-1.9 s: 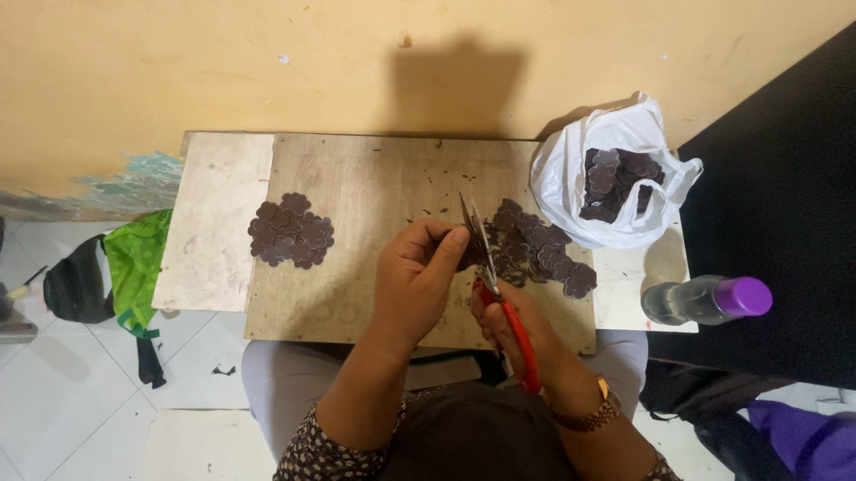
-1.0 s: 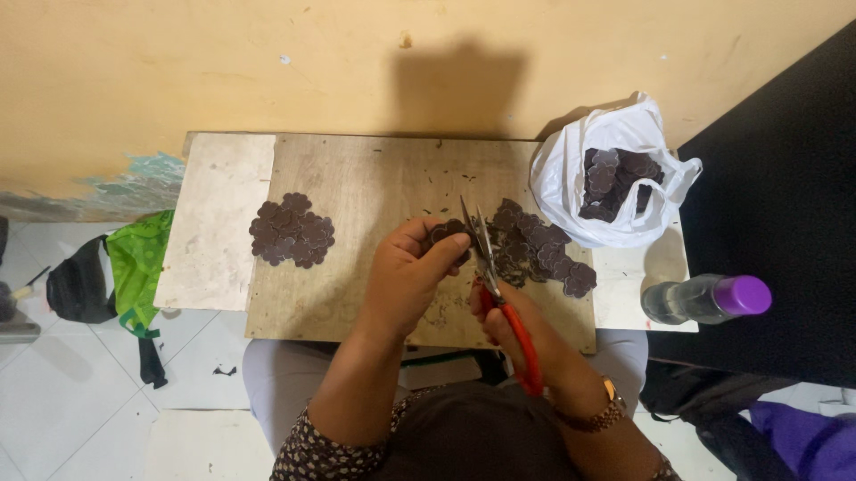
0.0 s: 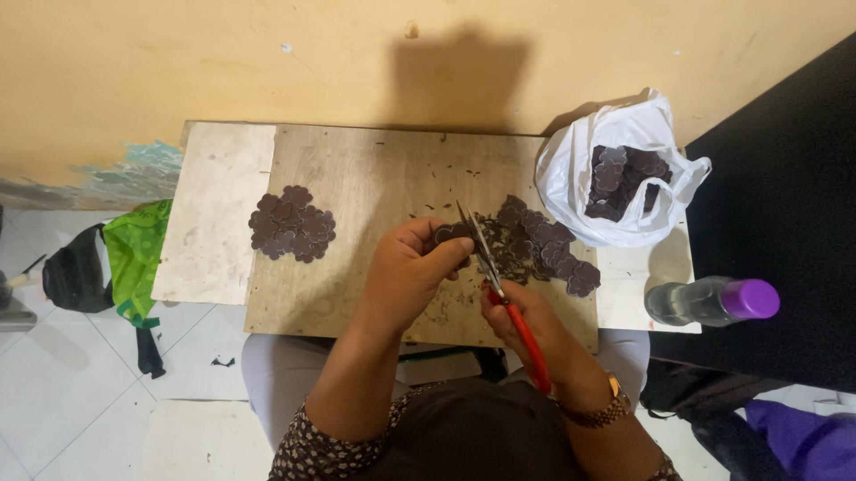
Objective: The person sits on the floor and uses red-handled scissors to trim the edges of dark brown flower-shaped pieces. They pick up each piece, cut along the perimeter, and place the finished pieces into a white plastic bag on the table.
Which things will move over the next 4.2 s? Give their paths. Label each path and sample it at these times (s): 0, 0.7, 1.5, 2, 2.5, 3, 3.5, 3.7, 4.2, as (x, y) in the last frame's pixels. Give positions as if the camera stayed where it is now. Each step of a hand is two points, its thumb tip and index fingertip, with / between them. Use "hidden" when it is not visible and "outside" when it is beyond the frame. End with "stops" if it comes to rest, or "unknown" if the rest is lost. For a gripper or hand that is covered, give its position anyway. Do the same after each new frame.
right hand: (491, 307)/(489, 319) (490, 306)/(484, 311) (491, 314)/(479, 313) (491, 311)/(488, 316) (487, 309)/(487, 316) (488, 312)/(494, 323) (486, 311)/(490, 324) (489, 326)/(485, 325) (493, 320)/(483, 318)

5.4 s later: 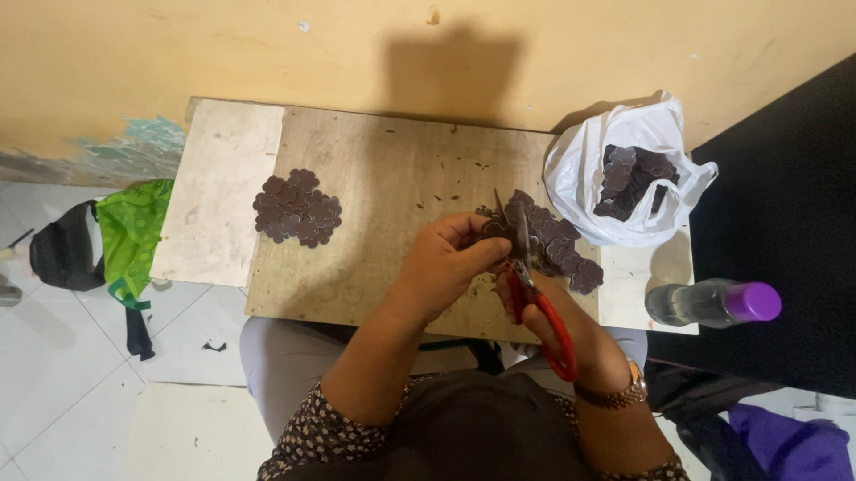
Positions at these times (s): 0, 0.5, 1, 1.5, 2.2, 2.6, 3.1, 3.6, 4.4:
dark brown flower-shaped piece: (498, 235) (496, 236) (491, 242) (492, 241) (503, 246) (512, 244) (494, 243) (480, 234) (481, 231)
left hand: (503, 244)/(506, 244) (500, 244)/(504, 243) (495, 250)/(499, 247) (496, 247)/(498, 248) (507, 251)/(503, 259) (515, 247)/(507, 255) (487, 230)/(490, 233) (483, 234)/(483, 224) (491, 233)/(483, 219)
right hand: (527, 311)/(504, 308) (526, 317)/(503, 301) (528, 322)/(498, 298) (523, 318)/(496, 293) (533, 311)/(492, 294) (516, 295)/(501, 300) (512, 302)/(496, 303) (506, 308)/(489, 305) (505, 298)/(491, 305)

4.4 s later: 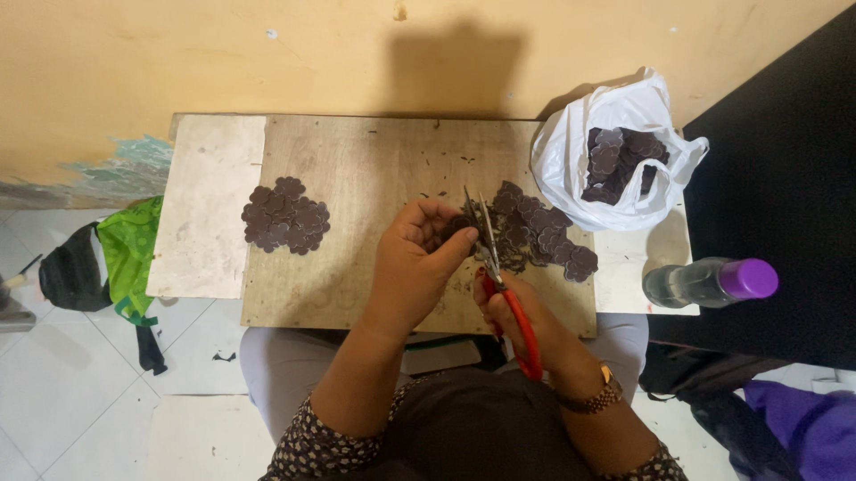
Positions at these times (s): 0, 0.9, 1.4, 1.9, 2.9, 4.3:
left hand: (471, 232)/(461, 218) (472, 239)/(461, 214) (469, 240)/(453, 208) (467, 239)/(453, 218) (462, 243)/(445, 220) (461, 243)/(444, 220)
right hand: (489, 297)/(480, 304) (494, 299)/(493, 310) (493, 303)/(493, 309) (491, 300)/(492, 308) (491, 311)/(489, 315) (490, 308)/(494, 319)

